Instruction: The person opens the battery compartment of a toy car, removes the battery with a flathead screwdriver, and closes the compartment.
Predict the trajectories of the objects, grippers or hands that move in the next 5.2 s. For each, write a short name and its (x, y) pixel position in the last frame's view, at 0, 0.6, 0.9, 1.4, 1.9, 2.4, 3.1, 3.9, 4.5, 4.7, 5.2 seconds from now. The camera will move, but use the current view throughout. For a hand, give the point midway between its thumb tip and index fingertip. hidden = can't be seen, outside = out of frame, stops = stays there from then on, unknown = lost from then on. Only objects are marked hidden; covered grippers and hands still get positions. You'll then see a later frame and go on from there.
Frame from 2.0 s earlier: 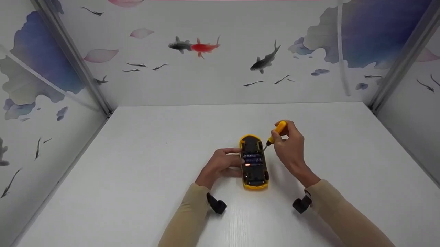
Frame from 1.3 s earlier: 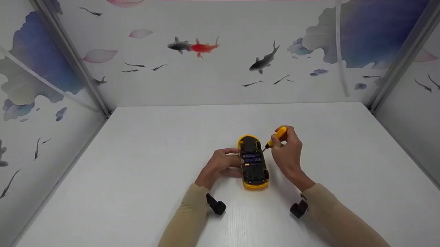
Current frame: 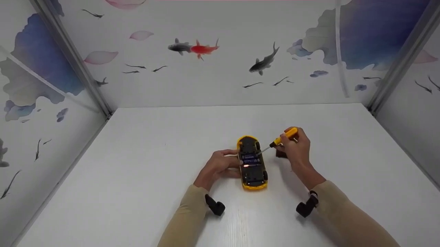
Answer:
yellow-handled screwdriver: (281, 139) (280, 141) (277, 142) (280, 144) (285, 148) (287, 146) (283, 147) (280, 147) (286, 152) (286, 147) (283, 148)
right hand: (285, 134) (281, 136) (278, 138) (282, 139) (290, 143) (291, 141) (284, 144) (281, 144) (290, 146) (287, 143) (286, 142)

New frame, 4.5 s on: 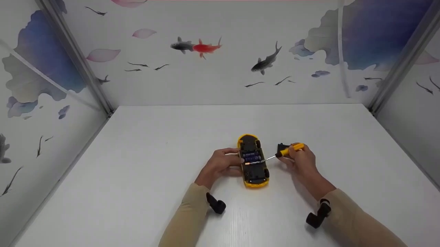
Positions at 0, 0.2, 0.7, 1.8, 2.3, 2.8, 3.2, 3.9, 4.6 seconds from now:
yellow-handled screwdriver: (287, 151) (287, 146) (286, 147) (279, 145) (290, 152) (293, 143) (306, 134) (324, 137) (326, 147)
right hand: (292, 146) (289, 142) (287, 141) (279, 143) (293, 145) (295, 134) (309, 124) (322, 126) (326, 138)

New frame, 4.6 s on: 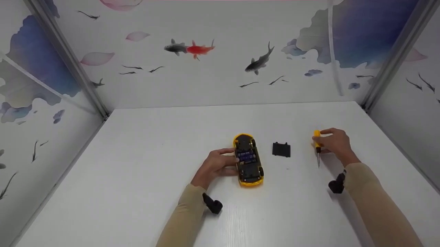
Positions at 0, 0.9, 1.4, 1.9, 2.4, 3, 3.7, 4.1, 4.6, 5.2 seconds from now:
yellow toy car: (248, 161) (248, 161) (246, 161) (248, 161) (249, 164) (250, 157) (253, 149) (251, 149) (250, 151) (247, 150)
left hand: (240, 155) (241, 155) (239, 155) (242, 153) (244, 155) (236, 151) (235, 155) (230, 148) stops
right hand: (320, 136) (318, 139) (303, 132) (271, 135) (261, 140) (269, 135) (280, 136) (281, 141) (279, 145) (277, 147)

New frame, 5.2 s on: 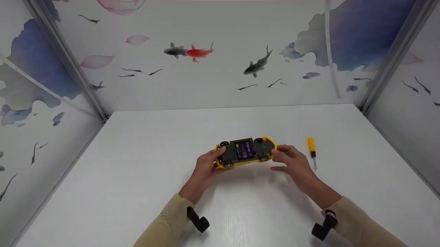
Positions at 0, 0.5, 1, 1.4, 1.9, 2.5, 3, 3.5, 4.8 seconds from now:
yellow toy car: (245, 152) (245, 156) (245, 160) (244, 164) (244, 168) stops
black and gold battery: (239, 151) (239, 151) (239, 151) (239, 151) (241, 166) (242, 167) (243, 162) (259, 156) (294, 155)
left hand: (227, 147) (228, 150) (229, 154) (230, 158) (231, 160) (231, 161) (228, 160) stops
right hand: (276, 149) (273, 148) (254, 156) (245, 163) (242, 168) (243, 170) (246, 163) (260, 157) (295, 156)

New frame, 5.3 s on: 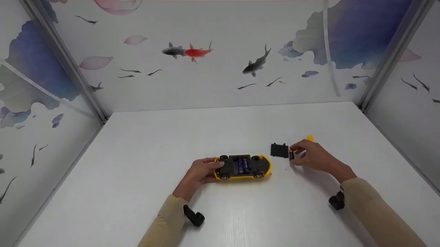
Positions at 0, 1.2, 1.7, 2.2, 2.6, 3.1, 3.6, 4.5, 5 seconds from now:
purple battery: (241, 166) (241, 166) (241, 166) (241, 166) (241, 166) (241, 165) (241, 164) (243, 159) (256, 152)
right hand: (293, 156) (275, 151) (254, 156) (245, 163) (244, 165) (242, 167) (242, 167) (245, 160) (258, 153)

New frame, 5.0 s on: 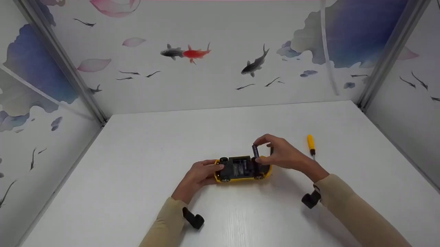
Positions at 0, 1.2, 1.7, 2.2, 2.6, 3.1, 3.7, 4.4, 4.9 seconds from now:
purple battery: (256, 152) (291, 146) (297, 146) (296, 153) (297, 155) (297, 156) (298, 160) hidden hidden
right hand: (258, 153) (292, 147) (297, 147) (297, 154) (298, 155) (297, 156) (292, 146) (273, 146) (263, 151)

